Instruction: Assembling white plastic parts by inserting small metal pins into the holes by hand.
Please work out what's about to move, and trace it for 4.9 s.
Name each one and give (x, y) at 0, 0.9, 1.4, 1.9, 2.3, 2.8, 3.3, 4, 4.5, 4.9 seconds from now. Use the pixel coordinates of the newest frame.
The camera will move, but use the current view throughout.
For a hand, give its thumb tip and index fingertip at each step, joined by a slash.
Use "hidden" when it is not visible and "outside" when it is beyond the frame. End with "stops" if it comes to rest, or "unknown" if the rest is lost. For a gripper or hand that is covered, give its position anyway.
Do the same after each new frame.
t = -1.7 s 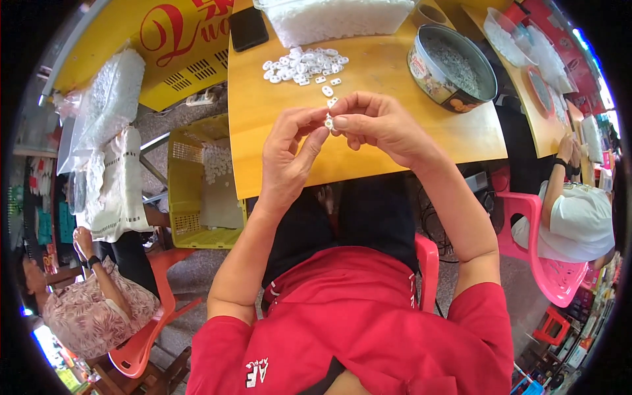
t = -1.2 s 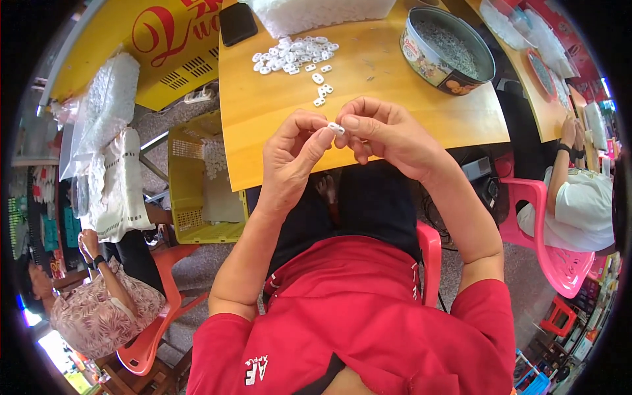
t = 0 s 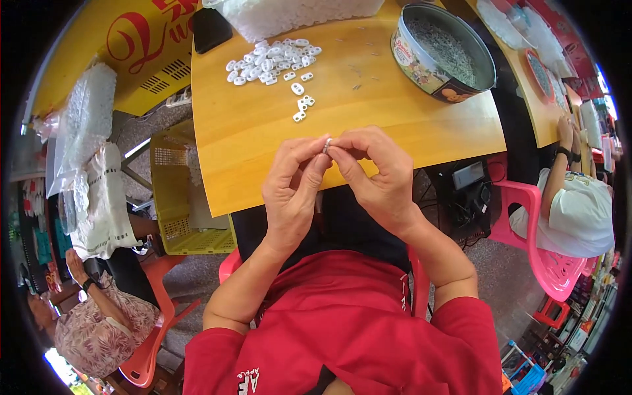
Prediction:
small white two-hole plastic insert: (327, 146) (324, 138) (321, 137) (331, 142) (345, 162) (329, 159) (330, 160) (331, 163) (330, 165) (322, 159)
small metal pin: hidden hidden hidden (362, 100) (347, 151) (337, 157) (337, 159) (337, 162) (335, 160) (329, 155)
left hand: (322, 158)/(326, 140) (316, 144)/(320, 139) (314, 143)/(317, 137) (325, 148)/(326, 144) (339, 167)/(334, 165) (325, 165)/(329, 159) unknown
right hand: (337, 151)/(338, 143) (369, 106)/(369, 100) (380, 76)/(384, 73) (371, 103)/(367, 99) (356, 152)/(349, 144) (346, 162)/(339, 147) (348, 161)/(341, 149) (346, 162)/(342, 142) (341, 167)/(338, 144) (340, 162)/(330, 138)

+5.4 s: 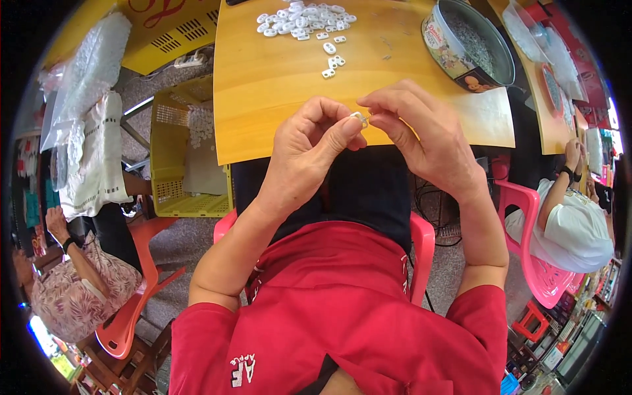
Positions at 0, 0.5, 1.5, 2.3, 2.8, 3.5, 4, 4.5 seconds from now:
small white two-hole plastic insert: (358, 118) (367, 126) (360, 121) (361, 132) (366, 136) (355, 125) (363, 130) (368, 132)
small metal pin: (367, 118) (374, 127) (365, 121) (369, 132) (367, 129) (364, 125) (370, 130) hidden
left hand: (354, 120)/(352, 121) (364, 130)/(363, 134) (357, 122)/(355, 128) (358, 136)/(351, 142) (363, 145)/(355, 141) (352, 125)/(352, 133) (359, 131)/(357, 140) (366, 137)/(361, 144)
right hand: (376, 120)/(372, 99) (382, 127)/(388, 122) (377, 124)/(381, 118) (384, 140)/(385, 133) (378, 145)/(387, 139) (385, 130)/(387, 121) (382, 134)/(389, 127) (384, 141)/(390, 135)

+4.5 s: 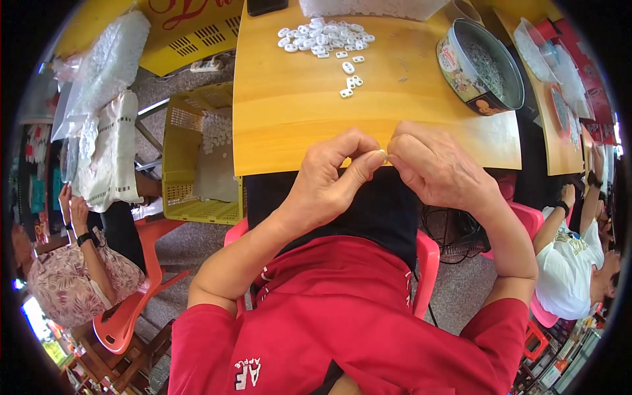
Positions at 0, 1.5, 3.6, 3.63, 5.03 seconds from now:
small white two-hole plastic insert: (382, 154) (310, 115) (365, 117) (365, 117) (362, 123)
white oval plastic shell: (348, 67) (333, 67) (383, 111) (383, 111) (366, 118)
small metal pin: hidden (318, 116) (372, 118) (372, 118) hidden
left hand: (380, 158)/(375, 165) (306, 120)/(311, 118) (358, 118)/(359, 120) (358, 118)/(359, 120) (361, 125)/(359, 130)
right hand: (396, 163)/(403, 158) (339, 66)/(347, 59) (390, 117)/(387, 103) (390, 118)/(386, 103) (373, 132)/(374, 119)

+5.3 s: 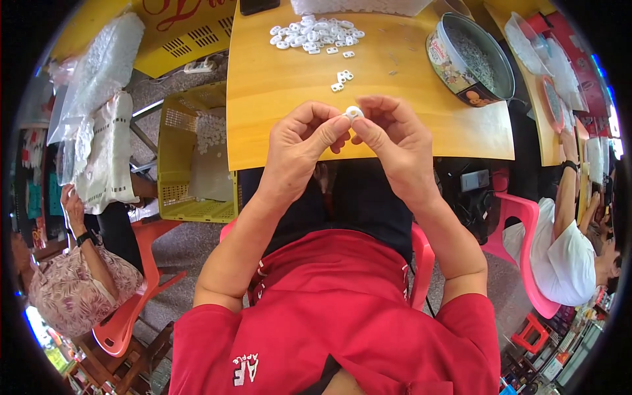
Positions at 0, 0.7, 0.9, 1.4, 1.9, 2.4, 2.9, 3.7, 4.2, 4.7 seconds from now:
small white two-hole plastic insert: (349, 118) (349, 133) (349, 135) (345, 137) hidden hidden hidden hidden hidden hidden
white oval plastic shell: (354, 114) (354, 125) (355, 129) (347, 133) (251, 88) hidden hidden hidden hidden hidden
small white two-hole plastic insert: (349, 54) (349, 54) (349, 54) (349, 54) (349, 54) (349, 54) (349, 54) (349, 109) (334, 103) (329, 105)
left hand: (344, 119)/(342, 122) (347, 137)/(369, 105) (348, 141)/(373, 118) (344, 142)/(369, 124) (291, 114)/(306, 85) (286, 108)/(304, 95) (294, 110)/(313, 99) (347, 115)/(346, 110) (324, 105)/(327, 103) (319, 107)/(322, 102)
right hand: (361, 122)/(360, 110) (372, 130)/(357, 136) (373, 135)/(352, 132) (365, 142)/(344, 133) (266, 100)/(258, 72) (351, 50)/(350, 46) (354, 55)/(356, 51) (358, 110)/(354, 103) (407, 81)/(407, 76) (407, 86)/(407, 79)

